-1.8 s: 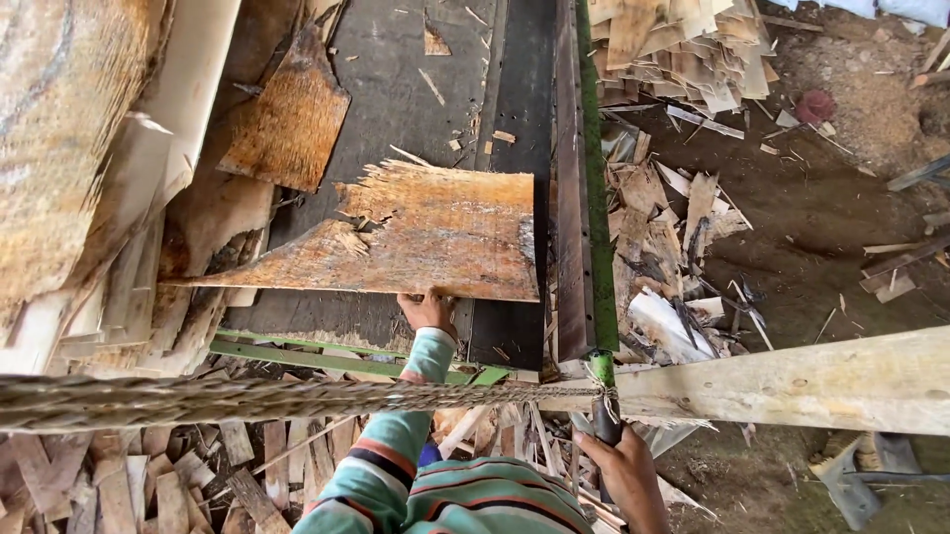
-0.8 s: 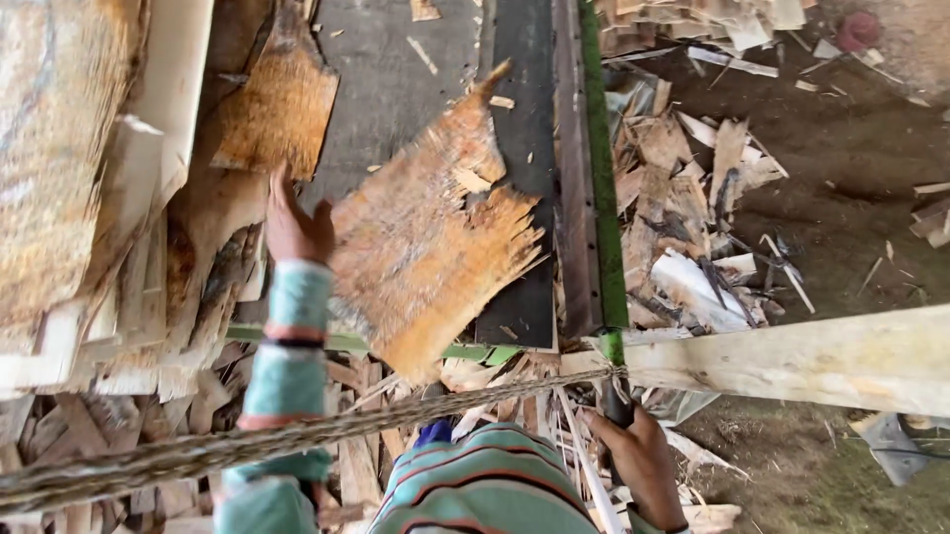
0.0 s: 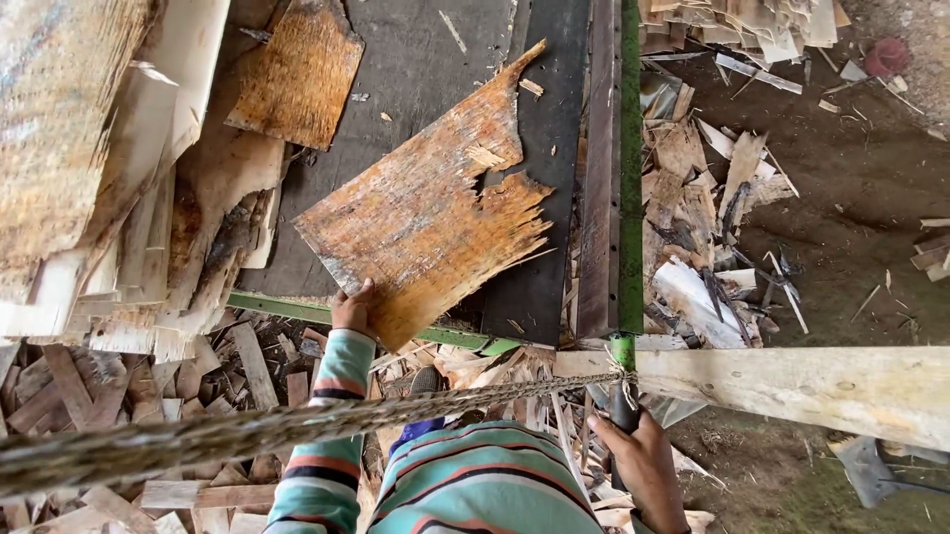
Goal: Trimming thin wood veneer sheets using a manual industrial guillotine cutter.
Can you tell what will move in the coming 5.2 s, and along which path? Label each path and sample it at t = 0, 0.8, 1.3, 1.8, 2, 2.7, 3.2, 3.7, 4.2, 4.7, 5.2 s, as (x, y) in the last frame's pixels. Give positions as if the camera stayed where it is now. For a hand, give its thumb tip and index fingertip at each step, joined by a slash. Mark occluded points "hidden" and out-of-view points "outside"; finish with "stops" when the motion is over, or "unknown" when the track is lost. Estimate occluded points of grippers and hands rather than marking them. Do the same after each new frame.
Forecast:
orange-brown wood veneer sheet: (427, 223) (414, 230) (456, 240) (477, 215) (484, 213) (487, 202) (487, 202) (487, 202) (483, 205) (464, 211) (474, 198)
left hand: (366, 279)/(362, 284) (344, 285)/(335, 271) (365, 249)/(355, 230) (399, 215)/(385, 195) (408, 212)/(393, 191) (534, 379)/(542, 376) (616, 443)/(654, 396) (581, 400)/(602, 378) (421, 237)/(372, 229) (370, 228)/(351, 226) (389, 239)/(376, 229)
right hand: (595, 420)/(612, 427) (598, 419)/(613, 420) (603, 410)/(620, 411) (596, 407)/(619, 407) (595, 401)/(619, 392) (593, 406)/(609, 400) (594, 425)/(598, 419) (627, 404)/(636, 394) (597, 401)/(618, 400) stops

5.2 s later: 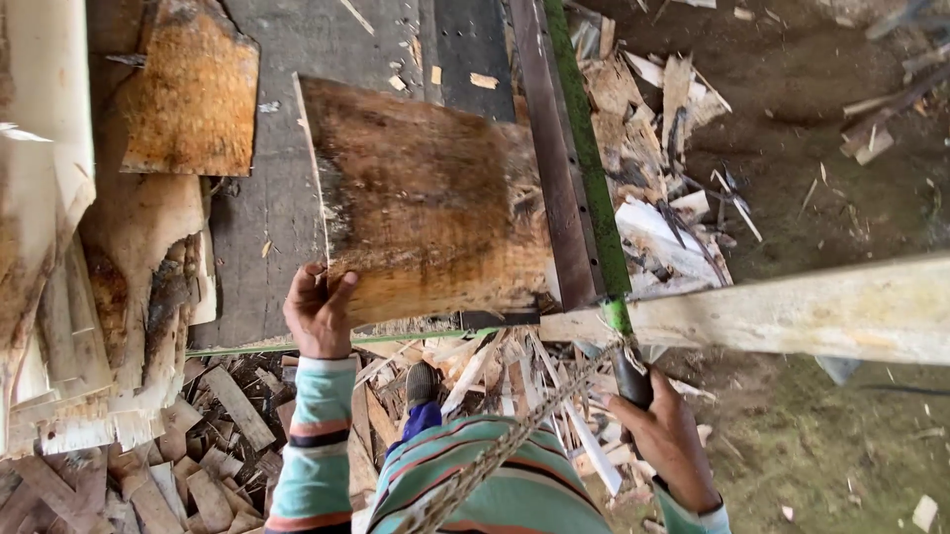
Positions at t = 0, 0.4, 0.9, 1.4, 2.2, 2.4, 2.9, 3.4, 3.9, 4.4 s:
orange-brown wood veneer sheet: (423, 208) (415, 245) (440, 202) (447, 188) (549, 199) (549, 199) (549, 199) (429, 210) (448, 206) (448, 205)
green guillotine blade lever with black handle: (567, 160) (565, 165) (558, 164) (552, 158) (601, 143) (642, 92) (557, 130) (553, 163) (565, 168) (562, 169)
left hand: (340, 276)/(323, 268) (319, 298)/(303, 291) (360, 242)/(343, 240) (371, 225)/(351, 219) (713, 434)/(746, 376) (869, 396)/(836, 325) (628, 419)/(625, 393) (372, 244)/(326, 236) (405, 222)/(347, 211) (373, 222)/(350, 209)
right hand: (607, 395)/(628, 384) (606, 396)/(628, 376) (593, 387)/(614, 360) (590, 383)/(611, 359) (674, 360)/(659, 345) (799, 357)/(782, 344) (619, 428)/(630, 412) (592, 407)/(616, 400) stops

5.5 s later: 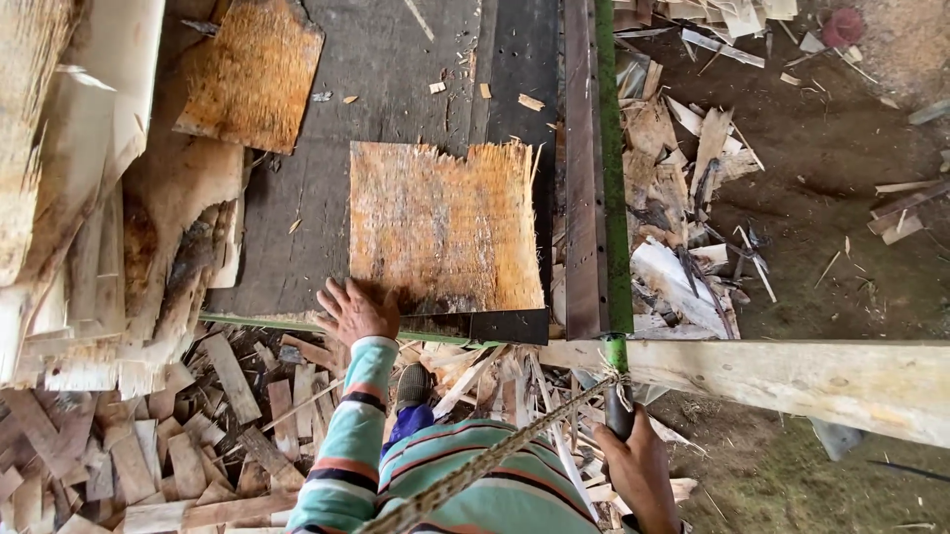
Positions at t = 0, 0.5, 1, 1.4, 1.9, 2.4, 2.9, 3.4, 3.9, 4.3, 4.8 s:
orange-brown wood veneer sheet: (445, 230) (468, 211) (481, 222) (485, 224) (469, 214) (442, 160) (412, 217) (406, 218) (428, 200) (481, 213) (504, 211)
green guillotine blade lever with black handle: (597, 185) (604, 187) (605, 194) (581, 201) (609, 187) (594, 193) (590, 192) (582, 189) (587, 189) (592, 188) (595, 188)
left hand: (396, 293)/(342, 279) (398, 259)/(376, 237) (409, 261)/(392, 243) (417, 263)/(401, 247) (384, 254)/(379, 229) (338, 247)/(345, 231) (362, 283)/(308, 274) (373, 278)/(309, 272) (371, 249)/(352, 230) (414, 251)/(397, 237) (515, 373)/(529, 360)
right hand: (599, 425)/(620, 414) (597, 426)/(617, 420) (605, 431)/(625, 428) (556, 421)/(571, 409) (596, 426)/(609, 428) (590, 432)/(611, 434) (589, 430)/(606, 434) (584, 428)/(602, 430) (588, 424)/(606, 425) (589, 418)/(604, 418) (589, 411)/(607, 394)

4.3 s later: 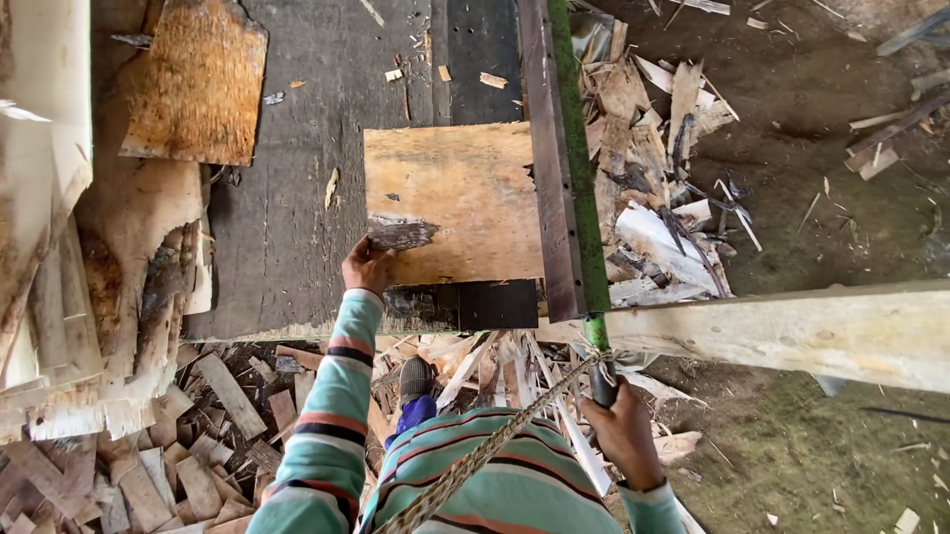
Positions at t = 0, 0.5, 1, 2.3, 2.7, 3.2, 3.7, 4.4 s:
orange-brown wood veneer sheet: (454, 205) (475, 204) (475, 204) (476, 199) (424, 208) (390, 346) (391, 422) outside
green guillotine blade lever with black handle: (564, 171) (565, 169) (637, 136) (598, 164) (585, 150) (583, 159) stops
left hand: (391, 249)/(373, 236) (507, 364)/(520, 350) (815, 479)/(816, 375) (439, 279)/(452, 256) (338, 253)/(342, 244) (302, 358)/(316, 359) (353, 439)/(320, 380) (394, 493)/(356, 455)
right hand: (585, 401)/(600, 398) (584, 393)/(601, 374) (723, 411)/(717, 387) (613, 402)/(626, 397) (604, 405)/(618, 393) (453, 449)/(487, 386) (417, 477)/(408, 449) (419, 500)/(430, 457)

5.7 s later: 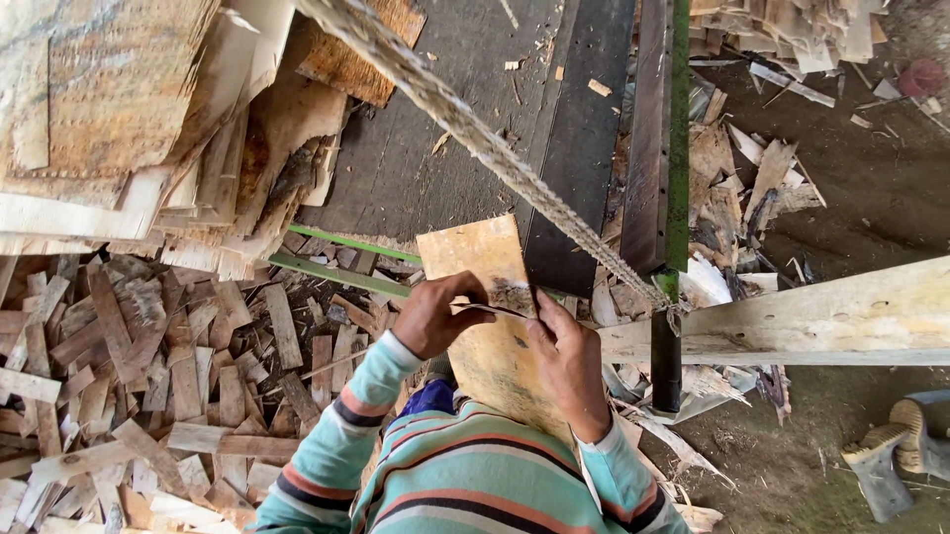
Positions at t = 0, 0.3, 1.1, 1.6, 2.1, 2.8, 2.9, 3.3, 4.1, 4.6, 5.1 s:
orange-brown wood veneer sheet: (494, 334) (512, 264) (491, 211) (523, 210) (515, 249) (523, 248) (528, 245) (528, 240) (589, 258) (548, 246) (567, 207)
green guillotine blade lever with black handle: (658, 148) (658, 148) (658, 148) (658, 148) (658, 148) (658, 148) (658, 148) (658, 148) (658, 148) (658, 148) (665, 131)
dark bark scrap: (490, 309) (281, 192) (270, 198) stops
left hand: (494, 317)/(483, 297) (354, 222)/(378, 206) (422, 246)/(448, 258) (469, 235)/(467, 226) (448, 279)/(445, 269) (462, 268)/(456, 260) (463, 263)/(458, 255) (459, 257)/(457, 251) (552, 263)/(547, 258) (489, 258)/(478, 240) (521, 219)/(520, 213)
right hand: (529, 321)/(540, 289) (560, 293)/(567, 266) (515, 311)/(510, 296) (696, 345)/(668, 335) (581, 309)/(577, 303) (570, 312)/(582, 304) (574, 310)/(584, 300) (578, 302)/(581, 295) (643, 340)/(642, 334) (598, 328)/(609, 314) (662, 308)/(648, 303)

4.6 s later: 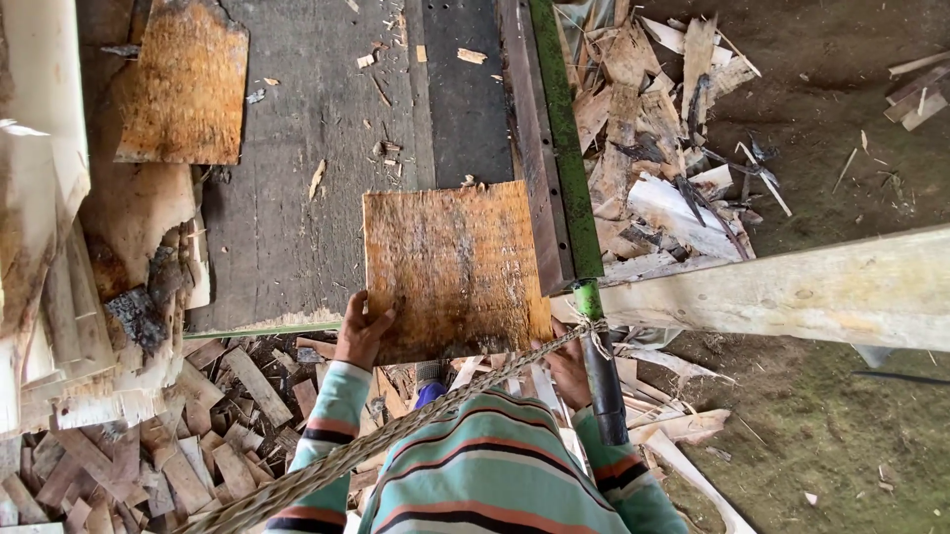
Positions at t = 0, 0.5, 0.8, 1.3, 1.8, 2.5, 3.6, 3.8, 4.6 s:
orange-brown wood veneer sheet: (456, 271) (466, 217) (486, 192) (491, 181) (488, 182) (483, 180) (489, 188) (493, 180) (486, 246)
green guillotine blade lever with black handle: (548, 148) (528, 134) (515, 121) (521, 127) (521, 133) (514, 138) (533, 136) (526, 145) (532, 145)
left hand: (391, 312)/(376, 289) (419, 247)/(417, 238) (472, 223)/(466, 216) (481, 210)/(472, 215) (475, 211)/(468, 213) (483, 211)/(469, 210) (480, 211)/(468, 216) (473, 201)/(477, 216) (485, 273)/(478, 276)
right hand: (536, 345)/(547, 320) (580, 343)/(569, 328) (546, 348)/(563, 320) (553, 339)/(570, 314) (542, 336)/(560, 307) (545, 336)/(564, 312) (571, 341)/(592, 300) (547, 344)/(565, 316) (572, 310)/(554, 320)

